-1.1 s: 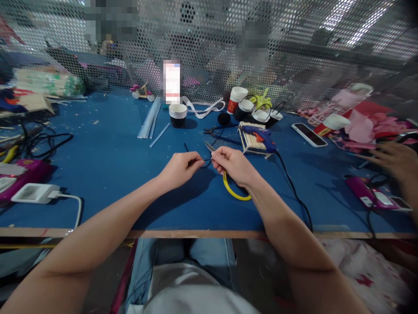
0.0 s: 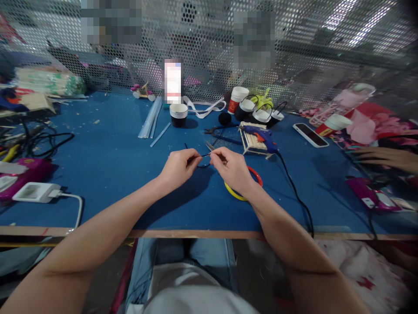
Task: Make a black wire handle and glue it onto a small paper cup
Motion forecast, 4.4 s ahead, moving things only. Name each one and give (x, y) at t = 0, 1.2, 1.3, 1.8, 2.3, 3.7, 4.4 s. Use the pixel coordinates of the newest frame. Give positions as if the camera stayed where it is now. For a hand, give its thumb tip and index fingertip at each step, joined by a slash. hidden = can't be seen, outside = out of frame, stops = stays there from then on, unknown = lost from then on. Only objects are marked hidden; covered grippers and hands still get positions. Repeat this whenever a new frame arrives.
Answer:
left hand: (201, 159)/(199, 164) (200, 157)/(202, 159) (201, 157)/(202, 159) (204, 161)/(204, 163) (209, 165)/(206, 170) (205, 159)/(204, 162) (190, 139)/(197, 151)
right hand: (212, 155)/(210, 159) (222, 143)/(218, 148) (226, 139)/(216, 143) (215, 149)/(211, 151) (208, 156)/(209, 157) (214, 152)/(209, 152) (232, 142)/(226, 150)

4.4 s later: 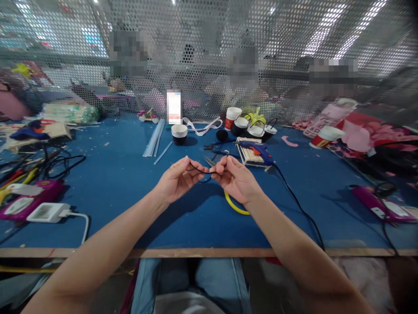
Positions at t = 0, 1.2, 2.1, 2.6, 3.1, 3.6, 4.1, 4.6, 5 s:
left hand: (189, 157)/(196, 167) (194, 162)/(194, 166) (187, 155)/(191, 160) (195, 162)/(196, 165) (193, 159)/(196, 160) (195, 160)/(199, 163) (196, 163)/(199, 166) (200, 170)/(203, 166) (203, 171)/(207, 176)
right hand: (227, 158)/(223, 165) (224, 162)/(220, 168) (214, 166)/(209, 166) (216, 165)/(213, 167) (218, 162)/(215, 165) (218, 162)/(214, 164) (213, 164)/(211, 163) (212, 165)/(210, 164) (211, 165)/(210, 166)

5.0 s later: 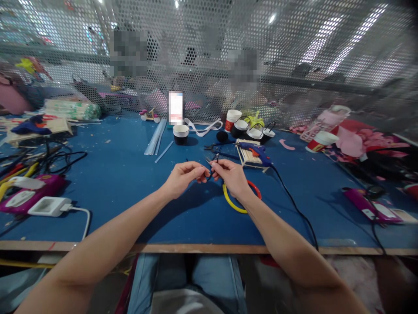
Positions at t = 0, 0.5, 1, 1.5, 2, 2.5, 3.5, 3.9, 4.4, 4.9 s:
short black wire: (210, 174) (211, 175) (207, 174) (196, 162) (198, 157) (200, 159) (195, 161) stops
blue hot glue gun: (257, 151) (257, 151) (257, 151) (257, 151) (257, 150) (264, 134) (234, 158) (233, 159) (232, 161) (230, 161)
left hand: (204, 169)/(208, 174) (207, 171)/(208, 178) (210, 177)/(209, 174) (193, 155)/(196, 157) (200, 163)/(202, 161) (200, 164)/(203, 163) (194, 166)/(198, 165) stops
right hand: (212, 164)/(210, 165) (214, 163)/(211, 163) (210, 165)/(209, 169) (230, 150)/(226, 153) (257, 157)/(262, 157) (258, 147)/(261, 146) (227, 168)/(230, 171) stops

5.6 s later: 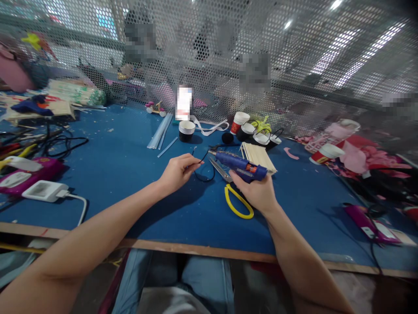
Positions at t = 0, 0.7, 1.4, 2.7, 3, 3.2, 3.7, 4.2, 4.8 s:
short black wire: (201, 161) (201, 162) (200, 158) (191, 148) (195, 157) stops
left hand: (201, 165)/(203, 165) (200, 166)/(204, 166) (202, 163)/(206, 164) (194, 155)/(198, 155) (188, 148)/(192, 148) (188, 147)/(192, 148) (191, 150)/(195, 149) (193, 151)/(197, 151) (191, 148)/(194, 148)

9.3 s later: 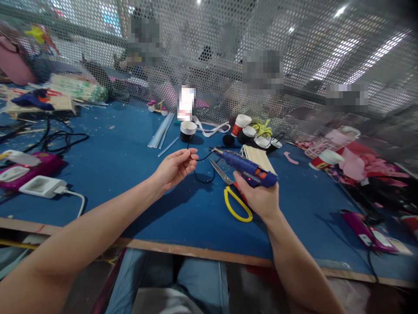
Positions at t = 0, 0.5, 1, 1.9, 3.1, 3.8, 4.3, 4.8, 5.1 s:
right hand: (234, 174)/(239, 173) (235, 175)/(239, 176) (235, 175)/(238, 178) (239, 172)/(240, 182) (239, 173)/(240, 184) (235, 174)/(239, 181) stops

